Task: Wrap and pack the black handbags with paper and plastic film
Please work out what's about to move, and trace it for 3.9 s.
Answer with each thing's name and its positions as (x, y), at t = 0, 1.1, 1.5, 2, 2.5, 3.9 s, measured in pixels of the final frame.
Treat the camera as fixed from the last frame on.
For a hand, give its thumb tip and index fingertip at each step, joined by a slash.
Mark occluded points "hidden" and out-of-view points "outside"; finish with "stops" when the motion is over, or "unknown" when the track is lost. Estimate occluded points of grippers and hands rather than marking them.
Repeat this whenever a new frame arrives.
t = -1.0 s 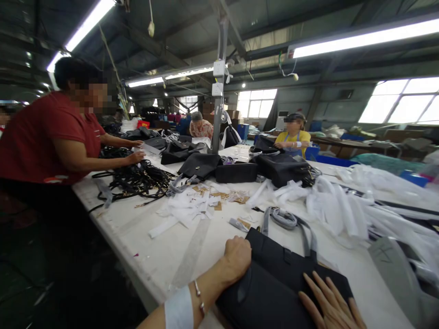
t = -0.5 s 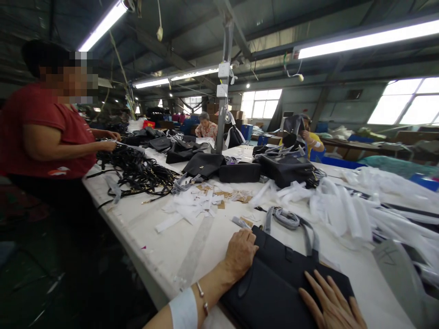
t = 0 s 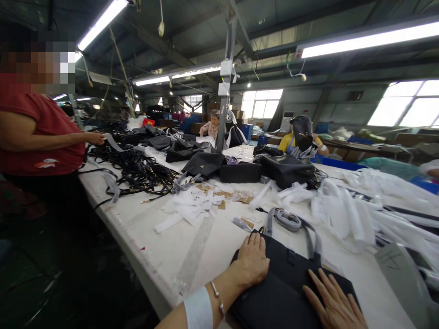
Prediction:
black handbag with gray-wrapped handles: (285, 288) (284, 297) (288, 302) (277, 269) (289, 268) (298, 311)
long white translucent wrapping strip: hidden hidden hidden hidden (361, 211) (328, 280)
left hand: (271, 259)/(264, 238) (277, 272)/(277, 249) (268, 262)/(275, 251) (312, 276)/(315, 261) (309, 286)/(313, 285) (294, 239)/(294, 243)
right hand: (322, 312)/(302, 289) (302, 249)/(301, 235) (278, 268)/(279, 250) (325, 265)/(313, 258) (345, 220)/(349, 220) outside/(392, 312)

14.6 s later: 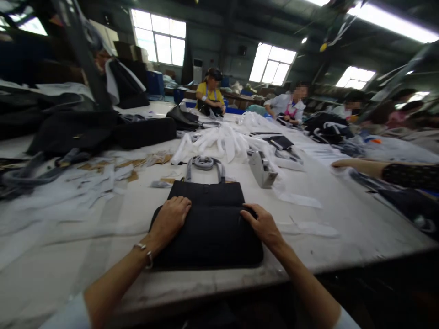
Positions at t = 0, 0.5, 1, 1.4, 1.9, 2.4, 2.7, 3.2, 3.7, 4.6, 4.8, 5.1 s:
black handbag with gray-wrapped handles: (208, 227) (208, 228) (208, 228) (207, 225) (209, 215) (211, 205) (209, 202) (212, 199) (211, 198) (205, 198) stops
long white translucent wrapping strip: (302, 228) (302, 228) (302, 228) (302, 228) (302, 228) (302, 228) hidden hidden hidden hidden (260, 215) (264, 200)
left hand: (188, 208)/(189, 209) (180, 215)/(185, 215) (135, 244)/(171, 224) (143, 237)/(171, 216) (159, 232)/(169, 208) (169, 196)/(166, 194) (180, 188)/(169, 187) (184, 190)/(194, 186) (188, 190)/(197, 187) (204, 212)/(211, 203) stops
right hand: (242, 210)/(241, 205) (242, 211)/(247, 209) (264, 234)/(247, 218) (259, 240)/(247, 215) (254, 221)/(244, 212) (244, 204)/(250, 221) (236, 194)/(251, 217) (236, 190)/(244, 185) (198, 200)/(199, 200) (260, 210)/(261, 213) (254, 201)/(256, 204) (263, 196)/(262, 198)

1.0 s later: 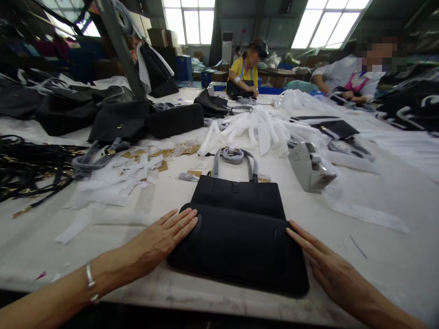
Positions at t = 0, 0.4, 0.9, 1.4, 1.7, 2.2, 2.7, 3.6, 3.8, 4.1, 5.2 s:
black handbag with gray-wrapped handles: (239, 234) (237, 229) (240, 219) (243, 207) (239, 202) (243, 199) (242, 198) (235, 198) stops
long white translucent wrapping strip: (127, 218) (127, 218) (127, 218) (127, 218) hidden hidden hidden hidden (316, 239) (330, 225) (252, 209)
left hand: (165, 235)/(198, 223) (172, 230)/(199, 213) (187, 229)/(197, 204) (197, 192)/(193, 187) (208, 182)/(196, 179) (212, 185)/(223, 181) (217, 186)/(227, 183) (234, 215)/(242, 205) (233, 214)/(242, 205) (233, 213)/(241, 205) (210, 204)/(216, 184)
right hand: (313, 256)/(288, 231) (303, 260)/(289, 227) (298, 235)/(283, 221) (285, 213)/(291, 234) (273, 197)/(294, 229) (276, 194)/(286, 187) (227, 199)/(228, 200) (310, 226)/(309, 227) (300, 210)/(301, 214) (318, 208)/(313, 210) (230, 218)/(222, 204)

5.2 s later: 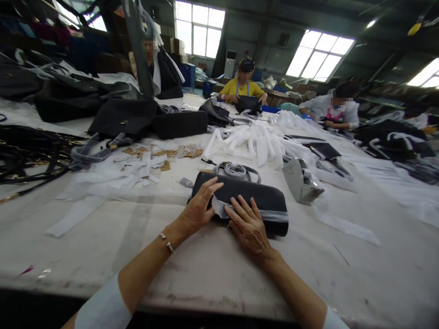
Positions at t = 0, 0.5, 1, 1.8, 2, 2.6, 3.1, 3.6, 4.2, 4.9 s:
long white translucent wrapping strip: (254, 213) (240, 212) (240, 210) (235, 204) (237, 205) (238, 202) (239, 204) (237, 203) (220, 205) (236, 204)
left hand: (215, 205)/(224, 186) (214, 191)/(208, 187) (204, 191)/(206, 186) (201, 190)/(206, 187) (201, 190)/(205, 188) (200, 191)/(201, 187) (181, 198)/(183, 197) (170, 189)/(169, 192) (203, 205)/(201, 213) (210, 197)/(216, 193)
right hand: (232, 221)/(225, 207) (231, 219)/(225, 205) (232, 219)/(226, 206) (230, 216)/(233, 202) (229, 216)/(226, 201) (223, 219)/(218, 198) (223, 219)/(219, 198) unknown

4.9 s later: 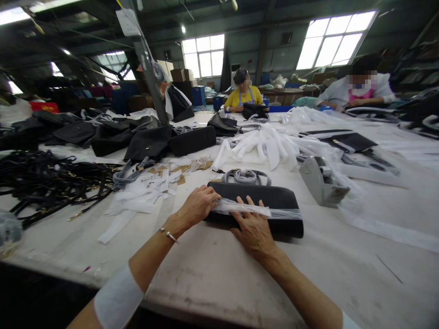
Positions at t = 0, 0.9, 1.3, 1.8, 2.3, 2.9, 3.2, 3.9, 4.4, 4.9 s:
black handbag with gray-wrapped handles: (254, 207) (251, 205) (250, 206) (251, 205) (249, 203) (242, 202) (242, 201) (244, 203) stops
long white translucent wrapping strip: (247, 210) (249, 217) (250, 215) (255, 215) (252, 209) (248, 206) (249, 206) (253, 209) stops
left hand: (218, 205)/(223, 200) (230, 213)/(225, 210) (224, 207)/(227, 213) (235, 209)/(230, 213) stops
right hand: (232, 228)/(229, 207) (235, 224)/(228, 204) (233, 223)/(228, 203) (231, 225)/(230, 203) (253, 219)/(259, 200) (265, 219)/(269, 211) (267, 220)/(271, 213) (272, 221)/(278, 229) (279, 220)/(279, 223) (296, 216)/(297, 215)

